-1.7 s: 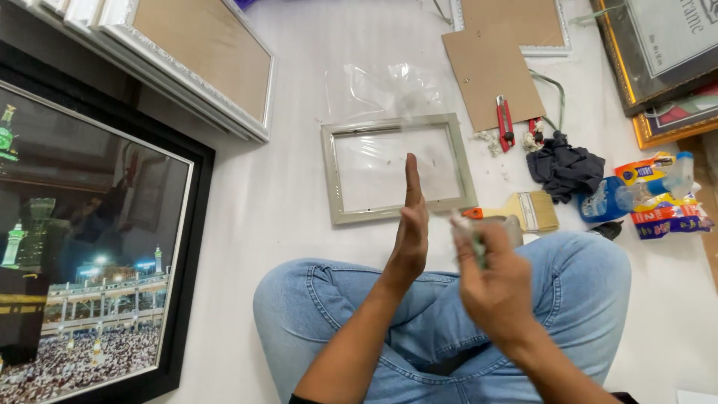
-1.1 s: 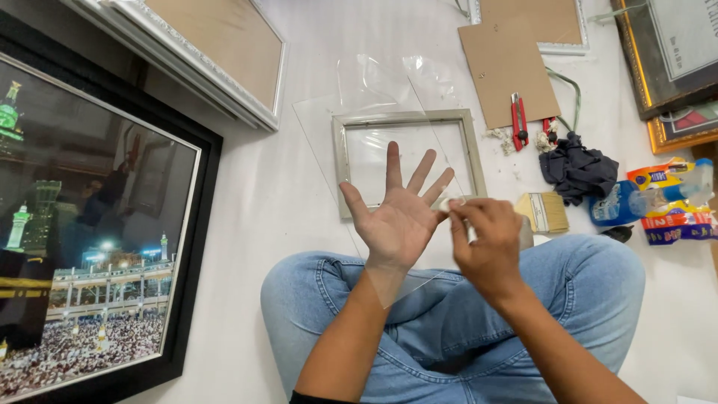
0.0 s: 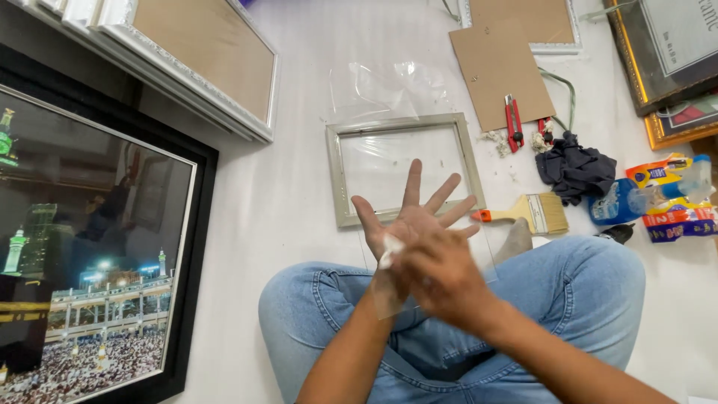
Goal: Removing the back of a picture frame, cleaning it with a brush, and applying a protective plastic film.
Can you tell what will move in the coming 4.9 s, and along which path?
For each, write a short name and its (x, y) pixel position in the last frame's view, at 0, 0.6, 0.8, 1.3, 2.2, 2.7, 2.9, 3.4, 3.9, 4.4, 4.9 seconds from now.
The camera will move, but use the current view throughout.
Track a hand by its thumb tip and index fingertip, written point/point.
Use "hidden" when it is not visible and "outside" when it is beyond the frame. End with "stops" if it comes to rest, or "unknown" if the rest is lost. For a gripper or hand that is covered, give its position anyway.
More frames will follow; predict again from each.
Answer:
clear glass pane: (417, 213) (430, 228) (431, 223) (437, 227) (408, 229) (401, 223) (413, 235) (450, 267) (413, 171) (384, 116) (394, 143)
small white cloth wad: (390, 250) (441, 168) (391, 235) (430, 142) (510, 183) (515, 159) stops
left hand: (351, 200)/(415, 160) (366, 196)/(437, 177) (370, 186)/(439, 169) (385, 181)/(446, 176) (357, 179)/(431, 162) (344, 183)/(408, 158) (349, 175)/(406, 156) (402, 204)/(416, 201) (258, 133)/(334, 109) (302, 129)/(303, 128) (314, 136)/(315, 136)
right hand: (401, 252)/(403, 251) (427, 181)/(432, 187) (401, 231)/(407, 233) (429, 158)/(439, 164) (504, 187)/(512, 189) (482, 195)/(461, 199) (477, 208)/(460, 203) (516, 210)/(496, 208) (502, 135)/(490, 126) (467, 106)/(434, 120) (460, 131)/(452, 123)

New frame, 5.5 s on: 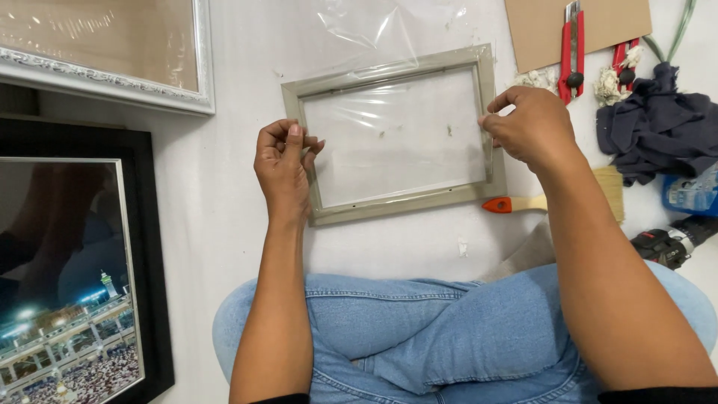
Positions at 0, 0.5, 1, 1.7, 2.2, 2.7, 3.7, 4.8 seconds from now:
clear glass pane: (395, 135) (396, 138) (397, 143) (400, 143) (395, 147) (396, 149) (395, 148) (391, 145)
left hand: (293, 124)/(291, 124) (301, 131)/(301, 128) (303, 144)/(303, 134) (292, 165)/(306, 141) (308, 167)/(306, 144) (306, 164)/(308, 151) (307, 157)/(305, 150) (298, 149)/(293, 131)
right hand: (492, 126)/(490, 117) (495, 132)/(492, 128) (508, 132)/(491, 134) (500, 138)/(494, 143) (513, 142)/(486, 137) (513, 139)/(489, 133) (496, 128)/(488, 133) (490, 113)/(489, 114)

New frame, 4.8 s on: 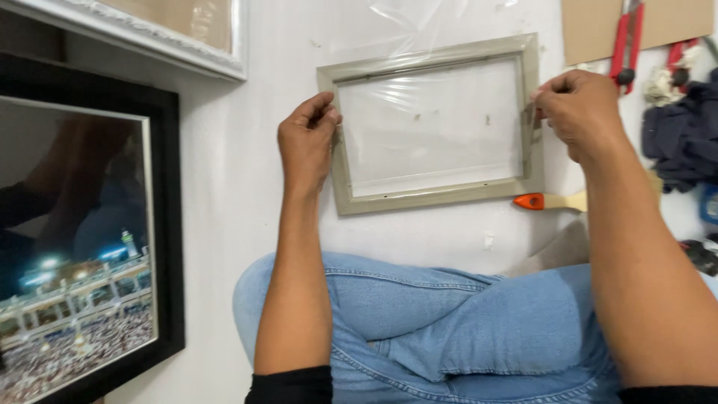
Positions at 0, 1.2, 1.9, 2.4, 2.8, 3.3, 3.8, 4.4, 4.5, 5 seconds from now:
clear glass pane: (433, 121) (439, 121) (443, 119) (447, 123) (445, 127) (446, 128) (446, 129) (453, 105) (449, 100) (460, 69)
left hand: (336, 115)/(333, 96) (339, 119)/(336, 99) (346, 110)/(341, 93) (346, 117)/(344, 116) (347, 126)/(344, 120) (346, 135)/(341, 120) (347, 132)/(340, 127) (309, 87)/(320, 97) (304, 85)/(313, 95) (268, 89)/(289, 91)
right hand: (543, 97)/(541, 98) (549, 101)/(544, 100) (555, 96)/(550, 98) (555, 114)/(555, 125) (550, 122)/(550, 132) (549, 124)/(548, 137) (546, 123)/(548, 136) (588, 51)/(584, 39) (572, 60)/(569, 45) outside/(643, 47)

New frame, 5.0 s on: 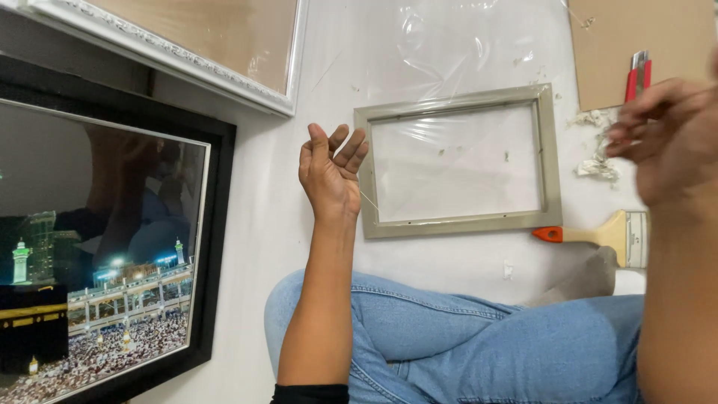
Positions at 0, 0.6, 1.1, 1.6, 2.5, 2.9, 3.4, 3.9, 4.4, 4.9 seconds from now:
clear glass pane: (471, 118) (499, 129) (493, 170) (466, 142) (457, 163) (455, 161) (455, 162) (452, 158) (452, 159) (473, 126)
left hand: (310, 129)/(326, 132) (301, 142)/(360, 105) (384, 165)/(397, 147) (373, 177)/(371, 159) (379, 182)/(376, 189) (380, 184)/(375, 187) (377, 186)/(373, 189) (374, 186)/(367, 193) (376, 188)/(368, 197) (382, 161)/(379, 161)
right hand: (707, 71)/(631, 105) (621, 102)/(599, 91) (577, 102)/(592, 77) (567, 136)/(570, 115) (539, 155)/(538, 143) (534, 158)/(544, 146) (535, 157)/(549, 139) (532, 162)/(543, 138) (538, 163)/(545, 136) (573, 126)/(599, 90)

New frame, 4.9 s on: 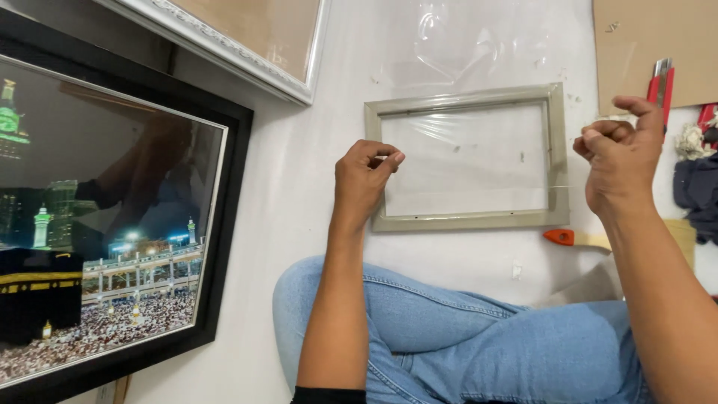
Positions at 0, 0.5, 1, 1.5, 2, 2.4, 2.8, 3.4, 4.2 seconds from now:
clear glass pane: (494, 129) (467, 153) (467, 159) (469, 161) stops
left hand: (400, 157)/(397, 158) (388, 169)/(378, 175) (388, 177)/(381, 183) (388, 178)/(382, 182) (388, 177)/(387, 179) (391, 182)/(389, 188) (391, 182)/(390, 185) (390, 184)/(388, 187) (385, 179)/(385, 173)
right hand: (592, 137)/(622, 103) (552, 153)/(571, 125) (548, 165)/(558, 143) (549, 165)/(560, 144) (550, 166)/(557, 149) (553, 163)/(560, 146) (553, 165)/(561, 148) (554, 165)/(562, 148) (558, 162)/(575, 144)

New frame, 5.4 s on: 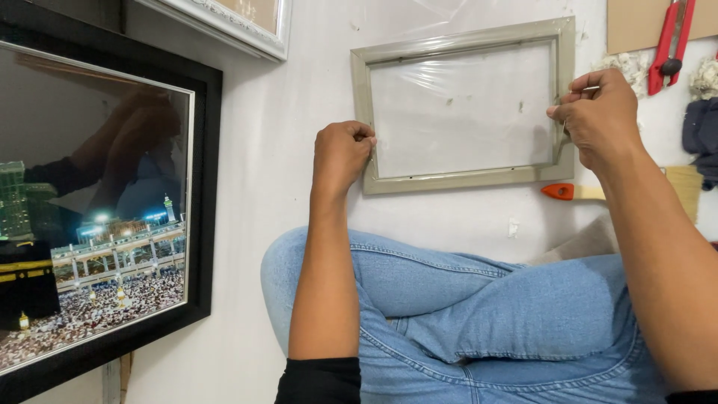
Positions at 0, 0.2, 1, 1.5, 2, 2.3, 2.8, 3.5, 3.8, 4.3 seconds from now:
clear glass pane: (464, 114) (464, 113) (488, 84) (465, 174) (498, 90) (501, 6) (469, 96) (462, 113) stops
left hand: (370, 143)/(372, 140) (369, 142)/(372, 139) (377, 108)/(368, 92) (329, 96)/(375, 83) (380, 74)/(412, 59) (361, 73)/(372, 59) (351, 78)/(364, 75) (378, 88)/(374, 78) (380, 92)/(377, 86) (369, 96)/(367, 88)
right hand: (558, 108)/(576, 85) (558, 107)/(577, 85) (626, 36)/outside (565, 96)/(550, 98) (615, 39)/(628, 23) (558, 59)/(551, 42) (568, 68)/(586, 34) (548, 94)/(557, 77) stops

